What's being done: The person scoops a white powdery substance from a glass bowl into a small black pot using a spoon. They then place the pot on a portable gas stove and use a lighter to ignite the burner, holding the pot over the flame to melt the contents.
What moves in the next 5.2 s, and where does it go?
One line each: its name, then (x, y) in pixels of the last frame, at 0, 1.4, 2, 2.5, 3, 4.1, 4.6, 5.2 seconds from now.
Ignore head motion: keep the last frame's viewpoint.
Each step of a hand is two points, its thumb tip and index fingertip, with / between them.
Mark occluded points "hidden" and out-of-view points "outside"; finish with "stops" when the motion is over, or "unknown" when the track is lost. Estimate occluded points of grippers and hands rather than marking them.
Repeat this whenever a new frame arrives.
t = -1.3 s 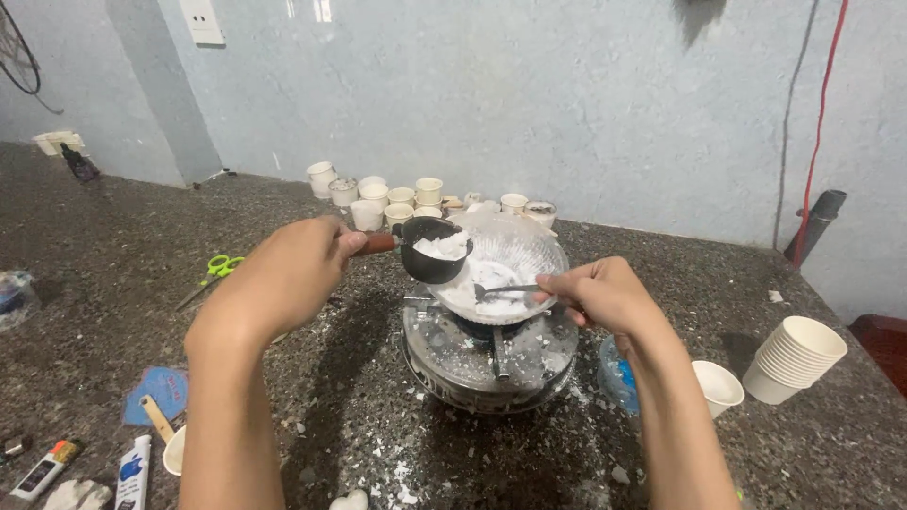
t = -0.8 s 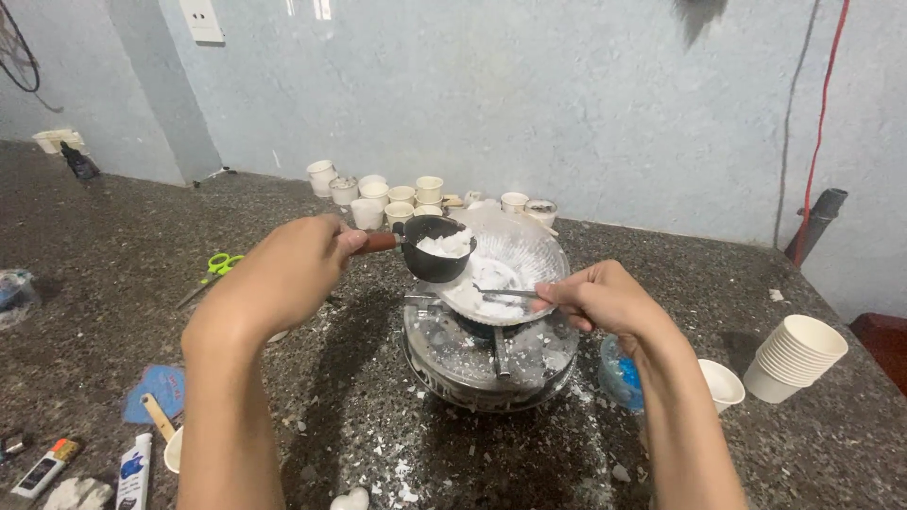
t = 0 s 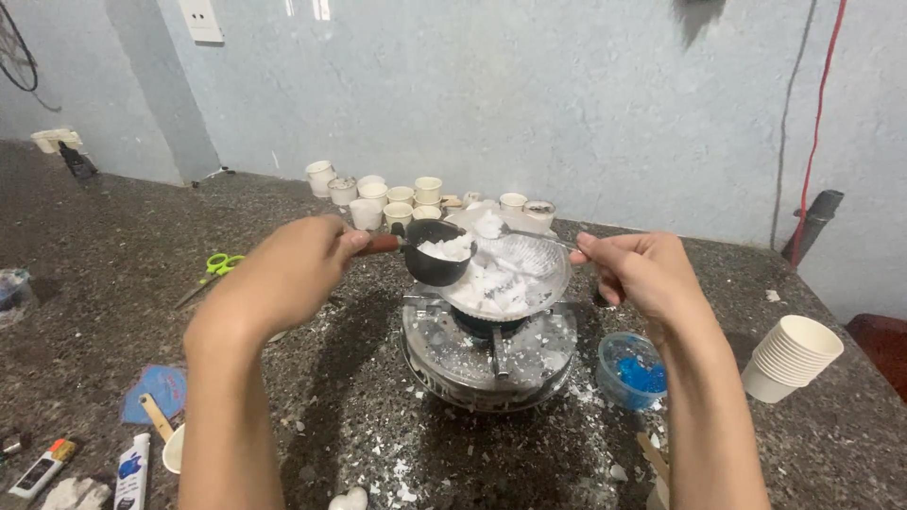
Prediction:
small black pot with wooden handle: (438, 251) (428, 239) (415, 240) (417, 241) (443, 252) (392, 234) (372, 209) (325, 208)
metal spoon: (536, 237) (551, 227) (503, 291) (510, 270) (510, 229) (524, 291) (510, 287) (378, 326)
clear ribbed bowl of white powder: (505, 269) (505, 269) (505, 269) (505, 269) (505, 269) (497, 263) (482, 263) (363, 289)
left hand: (361, 232)/(354, 262) (348, 223)/(341, 253) (332, 226)/(329, 260) (335, 230)/(330, 263) (364, 231)/(359, 263) (297, 233)/(290, 274) (261, 223)/(271, 258) (203, 229)/(220, 272)
right hand: (575, 238)/(570, 263) (575, 240)/(574, 251) (533, 291)/(534, 308) (544, 271)/(542, 289) (553, 239)/(551, 258) (561, 275)/(552, 290) (556, 269)/(538, 277) (444, 298)/(442, 323)

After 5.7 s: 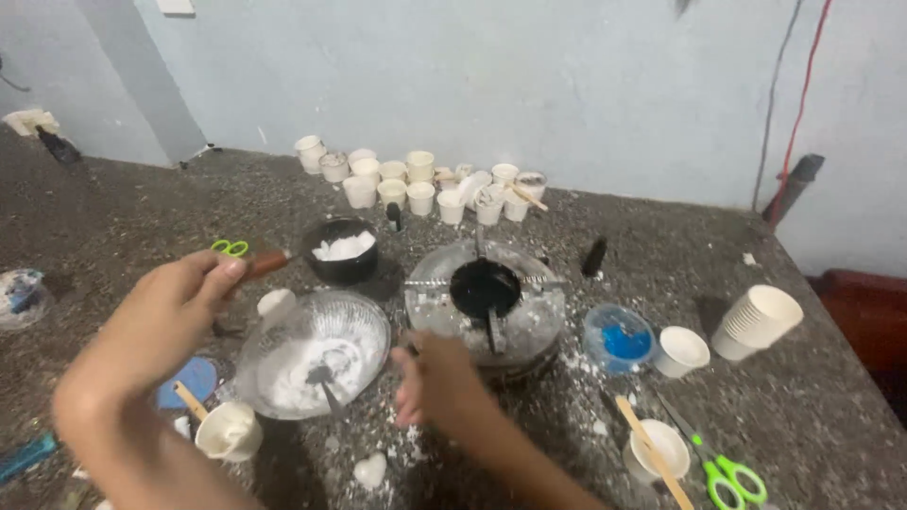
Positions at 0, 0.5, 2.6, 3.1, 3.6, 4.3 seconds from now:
small black pot with wooden handle: (340, 251) (464, 455) (513, 461) stops
green-handled scissors: (704, 452) (704, 452) (704, 452) (704, 452) (699, 461) (751, 452)
left hand: (243, 263)/(271, 280) (374, 450)/(376, 449) unknown
right hand: (400, 362)/(398, 340) (699, 364)/(708, 318) (697, 414)/(689, 388) (747, 486)/(746, 464) (724, 509)/(742, 508) (779, 505)/(756, 509)

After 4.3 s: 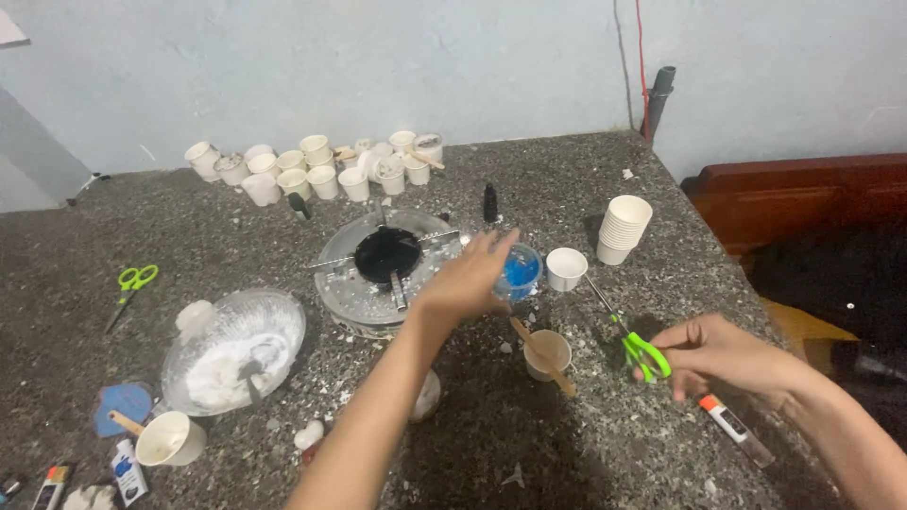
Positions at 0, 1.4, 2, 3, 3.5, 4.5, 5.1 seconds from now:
green-handled scissors: (626, 333) (563, 295) (554, 289) (561, 289) (552, 285) (549, 284) (531, 283)
left hand: (504, 316)/(517, 229) (519, 298)/(536, 225) (521, 310)/(523, 225) (525, 314)/(504, 230) (524, 311)/(506, 228) (487, 283)/(471, 198) (379, 350)/(325, 278)
right hand: (648, 368)/(636, 376) (570, 319)/(597, 299) (565, 301)/(584, 288) (577, 301)/(587, 283) (561, 281)/(563, 267) (561, 290)/(573, 271) (545, 284)/(558, 287)

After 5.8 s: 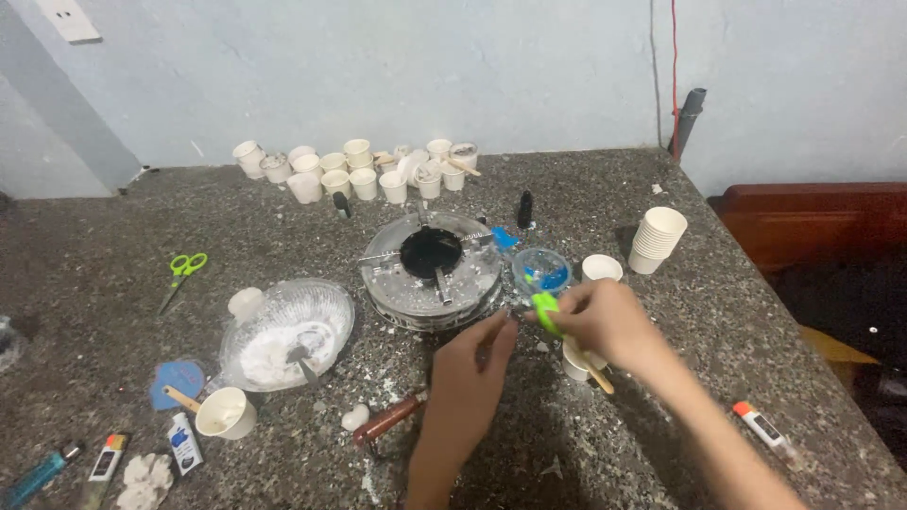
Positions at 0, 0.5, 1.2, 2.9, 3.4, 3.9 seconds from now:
green-handled scissors: (539, 295) (465, 304) (466, 296) (410, 251) (366, 222) (346, 257)
piece of blue gel fuel: (503, 238) (433, 262) (436, 250) (417, 192) (393, 163) (374, 213)
left hand: (514, 328)/(507, 308) (488, 317)/(501, 324) (473, 304)/(493, 325) (417, 260)/(421, 242) (375, 235)/(380, 241) (349, 269)/(353, 291)
right hand: (545, 316)/(555, 339) (498, 337)/(509, 349) (490, 327)/(500, 357) (791, 396)/(798, 356) unknown

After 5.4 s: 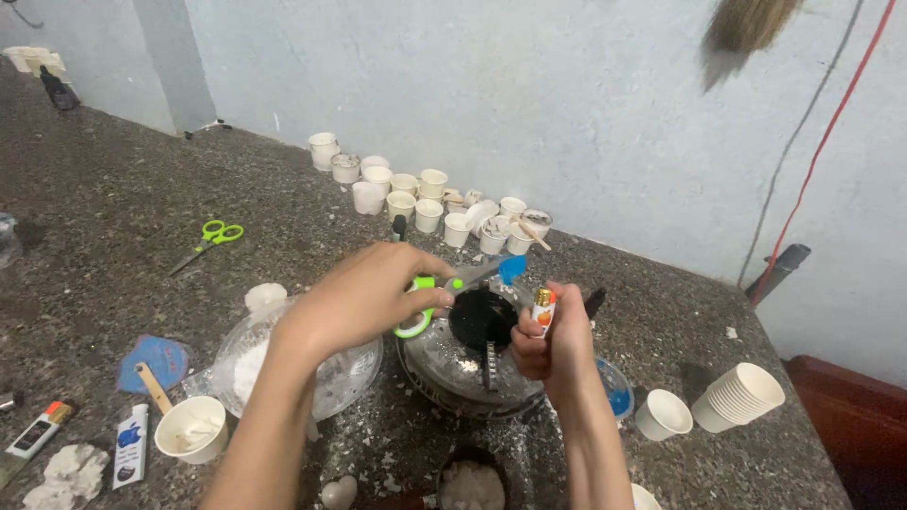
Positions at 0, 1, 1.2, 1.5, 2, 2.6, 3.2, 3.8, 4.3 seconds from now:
green-handled scissors: (449, 288) (436, 304) (436, 304) (430, 310) (421, 289) (378, 316) outside outside outside
piece of blue gel fuel: (512, 268) (482, 308) (474, 320) hidden hidden hidden hidden hidden hidden
white lighter with orange top: (543, 312) (784, 343) (807, 353) (820, 360) (846, 380) (857, 397) outside outside outside
left hand: (451, 297)/(452, 283) (434, 315)/(426, 300) (421, 287)/(425, 306) (414, 293)/(435, 314) (423, 296)/(425, 280) (379, 309)/(381, 300) outside outside outside/(386, 483)
right hand: (549, 280)/(543, 328) (852, 309)/(763, 372) (835, 366)/(785, 387) (857, 373)/(813, 369) (837, 378)/(828, 410) (847, 424)/(800, 400) outside outside outside/(787, 459)

